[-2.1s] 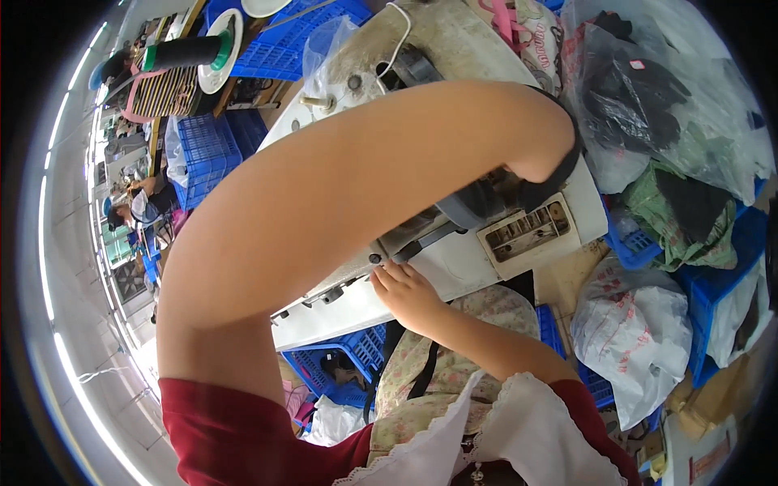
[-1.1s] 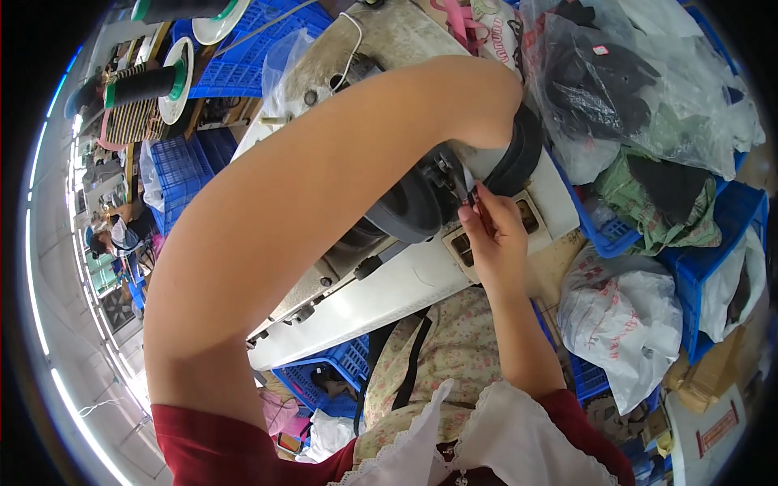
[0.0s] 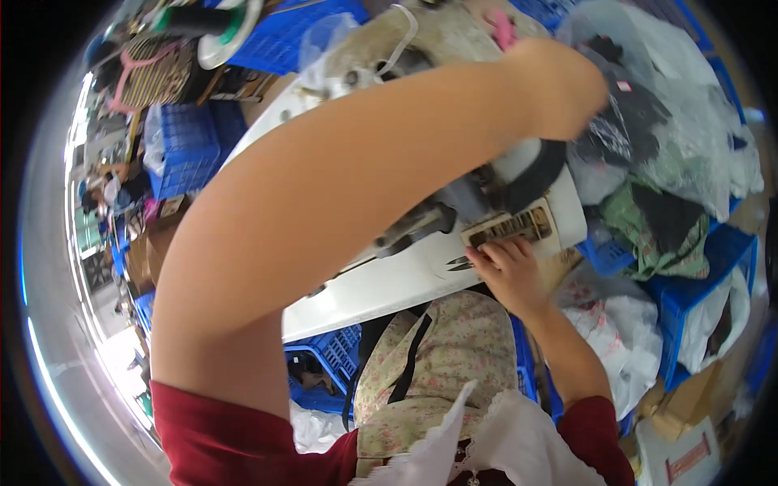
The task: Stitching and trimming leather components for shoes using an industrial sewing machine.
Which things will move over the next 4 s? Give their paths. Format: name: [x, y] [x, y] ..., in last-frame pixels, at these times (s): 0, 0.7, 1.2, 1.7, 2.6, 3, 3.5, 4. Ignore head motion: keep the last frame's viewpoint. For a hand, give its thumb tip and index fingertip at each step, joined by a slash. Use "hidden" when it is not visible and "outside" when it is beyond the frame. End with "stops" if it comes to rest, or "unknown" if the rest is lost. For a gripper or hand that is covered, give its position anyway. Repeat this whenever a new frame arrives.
orange-handled thread snips: [472, 260] [506, 225] stops
blue plastic crate of shoe uppers: hidden [280, 378] [291, 364] [311, 362] [293, 368] [306, 370] [304, 368] [305, 357]
left hand: [565, 113]/[572, 105] [352, 359]/[360, 358] [328, 305]/[326, 300] [296, 291]/[288, 283] [336, 319]/[333, 317] [333, 313]/[333, 313] [329, 324]/[327, 323] [279, 284]/[272, 273]
right hand: [479, 271]/[471, 251] [364, 296]/[339, 282] [381, 292]/[358, 273] [365, 290]/[347, 266] [374, 286]/[356, 257] [380, 277]/[358, 255] [364, 291]/[345, 274] [360, 295]/[341, 278]

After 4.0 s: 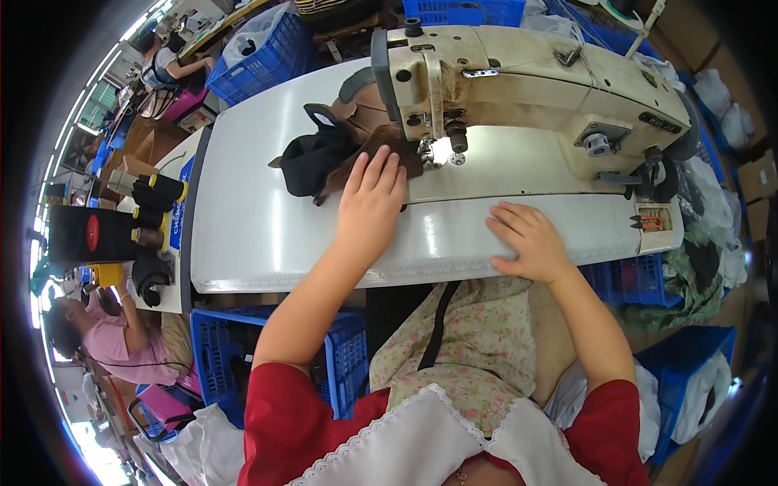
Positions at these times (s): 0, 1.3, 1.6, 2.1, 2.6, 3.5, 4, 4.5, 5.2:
orange-handled thread snips: [649, 222] [649, 222] [647, 229] [646, 242] [697, 198] hidden hidden [712, 207] [412, 184]
brown shoe upper with black toe edging: [346, 143] [333, 164] [330, 159] [341, 153] [346, 143] [344, 143] [341, 145] [321, 154] [318, 156]
left hand: [390, 194]/[400, 168] [387, 184]/[397, 156] [389, 186]/[401, 156] [386, 185]/[396, 156] [392, 185]/[398, 156] [392, 185]/[398, 156] [395, 186]/[400, 159] [348, 207]/[364, 174] unknown
right hand: [497, 259]/[494, 223] [588, 221]/[589, 210] [650, 235]/[647, 222] [644, 244]/[641, 233] [702, 163]/[698, 160] [703, 139]/[701, 142] [695, 150]/[691, 155] [723, 180]/[722, 164] [429, 196]/[414, 172]

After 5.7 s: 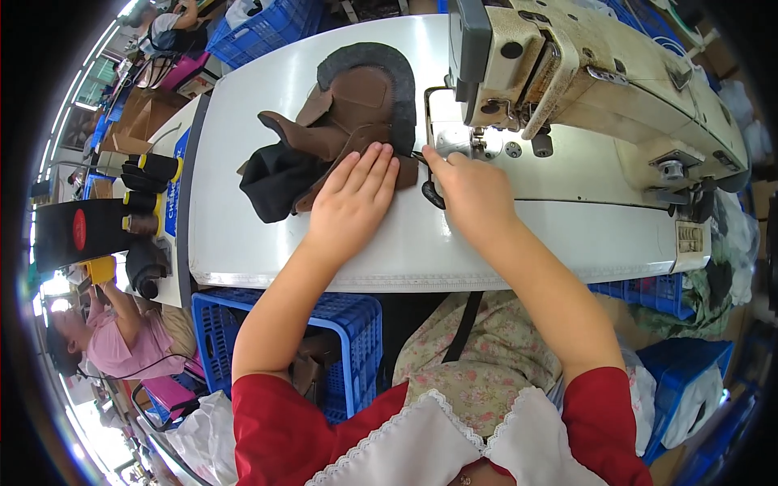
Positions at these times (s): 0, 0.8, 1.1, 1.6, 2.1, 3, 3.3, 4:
orange-handled thread snips: [425, 159] [506, 269] [475, 305] [458, 318] [463, 341] [444, 349] [542, 276] [500, 241]
brown shoe upper with black toe edging: [334, 131] [276, 226] [284, 239] [301, 260] [267, 263] [266, 278] [340, 281] [422, 334]
left hand: [372, 193]/[392, 159] [197, 315]/[186, 247] [196, 333]/[185, 263] [204, 341]/[205, 297] [184, 327]/[179, 255] [181, 283]/[186, 235] [234, 341]/[239, 273] [318, 317]/[357, 268]
right hand: [450, 179]/[430, 150] [490, 290]/[497, 228] [470, 326]/[455, 280] [471, 327]/[460, 296] [475, 348]/[467, 314] [465, 356]/[454, 330] [500, 302]/[499, 267] [476, 244]/[470, 216]

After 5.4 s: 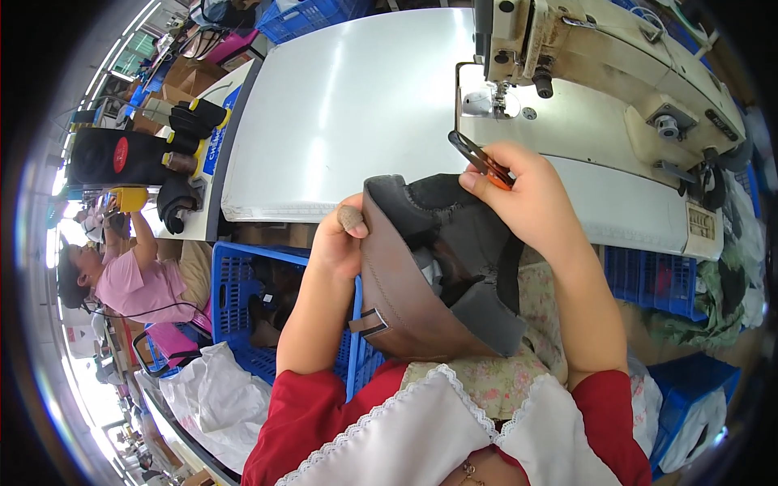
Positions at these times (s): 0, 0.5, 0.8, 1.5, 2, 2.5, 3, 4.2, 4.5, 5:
orange-handled thread snips: [490, 168] [528, 176] [540, 191] [643, 206] [676, 189] [694, 219] stops
brown shoe upper with black toe edging: [440, 267] [409, 250] [388, 257] hidden hidden hidden hidden hidden hidden hidden
brown shoe upper with black lining: hidden hidden hidden hidden hidden hidden [423, 413] [525, 460] [651, 463] [583, 298]
left hand: [351, 236]/[399, 195] [303, 255]/[324, 214] [282, 281]/[297, 231] [250, 296]/[251, 282] [391, 184]/[394, 169] [523, 177]/[564, 158] [508, 153]/[567, 139] [509, 173]/[560, 158] [552, 227]/[576, 192] [529, 236]/[545, 222]
right hand: [463, 179]/[479, 169] [493, 176]/[496, 156] [509, 194]/[509, 177] [634, 213]/[631, 202] [662, 184]/[675, 170] [527, 439]/[532, 451] [403, 405]/[394, 405] [517, 474]/[514, 477] [621, 482]/outside [576, 363]/[594, 358]

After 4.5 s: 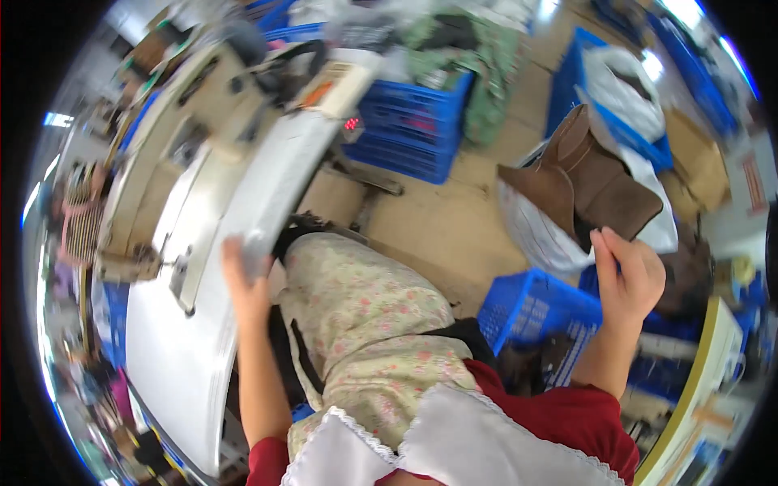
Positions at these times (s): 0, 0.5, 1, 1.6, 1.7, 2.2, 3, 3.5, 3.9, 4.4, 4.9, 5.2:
brown shoe upper with black lining: [581, 182] [275, 279] [251, 334] [260, 334] [266, 326] [275, 327] [296, 331] [287, 333] [254, 330] [256, 327] [255, 317] [255, 328]
black U-shaped strip: hidden hidden hidden hidden hidden hidden hidden hidden hidden [347, 47] [403, 25] [311, 139]
left hand: [269, 261]/[245, 232] [228, 304]/[250, 274] [219, 333]/[213, 336] [223, 273]/[206, 292] [226, 259]/[219, 274] [241, 257]/[232, 279] [263, 267]/[255, 276] [254, 264]/[248, 281] [212, 272]/[221, 285] [214, 280]/[222, 298] [214, 264]/[224, 272] [211, 264]/[221, 272]
right hand: [597, 237]/[609, 238] [316, 310]/[295, 298] [277, 282]/[258, 273] [270, 297]/[264, 297] [269, 301]/[264, 302] [271, 326]/[270, 326] [290, 348]/[292, 348] [290, 321]/[292, 321] [290, 138]/[285, 142] [338, 45]/[351, 42] [389, 7]/[398, 7] [317, 142]/[320, 125]

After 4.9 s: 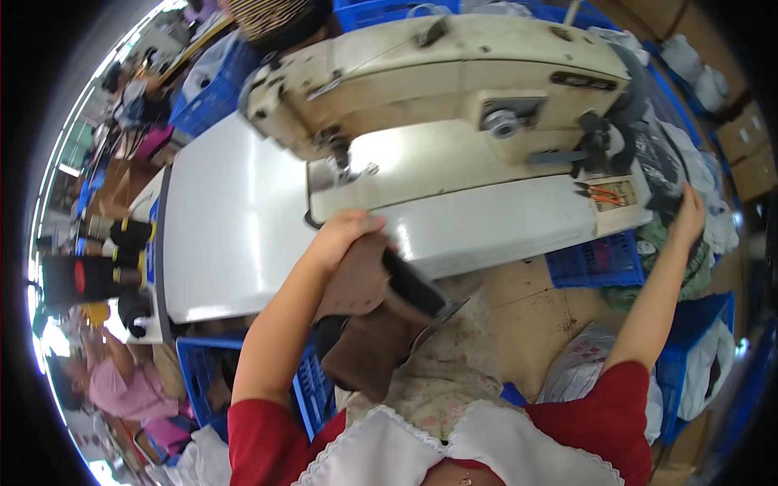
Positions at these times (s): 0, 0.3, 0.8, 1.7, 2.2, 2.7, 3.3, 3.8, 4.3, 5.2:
brown shoe upper with black lining: [377, 310] [368, 318] [360, 323] [358, 308] [308, 295] [315, 271] [316, 276] [317, 274] [321, 269] [315, 266]
black U-shaped strip: [671, 200] [576, 258] [532, 282] [414, 261] [381, 248] [448, 212] [386, 259] [400, 267] [436, 252] [385, 252]
left hand: [380, 223]/[380, 236] [379, 223]/[379, 235] [368, 232]/[363, 239] [356, 213]/[363, 224] [286, 257]/[322, 219] [318, 229]/[322, 218] [323, 228]/[315, 212] [326, 232]/[316, 207] [328, 231]/[317, 213] [328, 215]/[312, 212]
right hand: [680, 181]/[681, 182] [581, 273]/[590, 256] [538, 289]/[525, 271] [403, 293]/[409, 278] [360, 276]/[369, 261] [431, 238]/[428, 205] [374, 261]/[381, 235] [383, 254]/[387, 244] [392, 218]/[393, 209] [364, 227]/[377, 218]

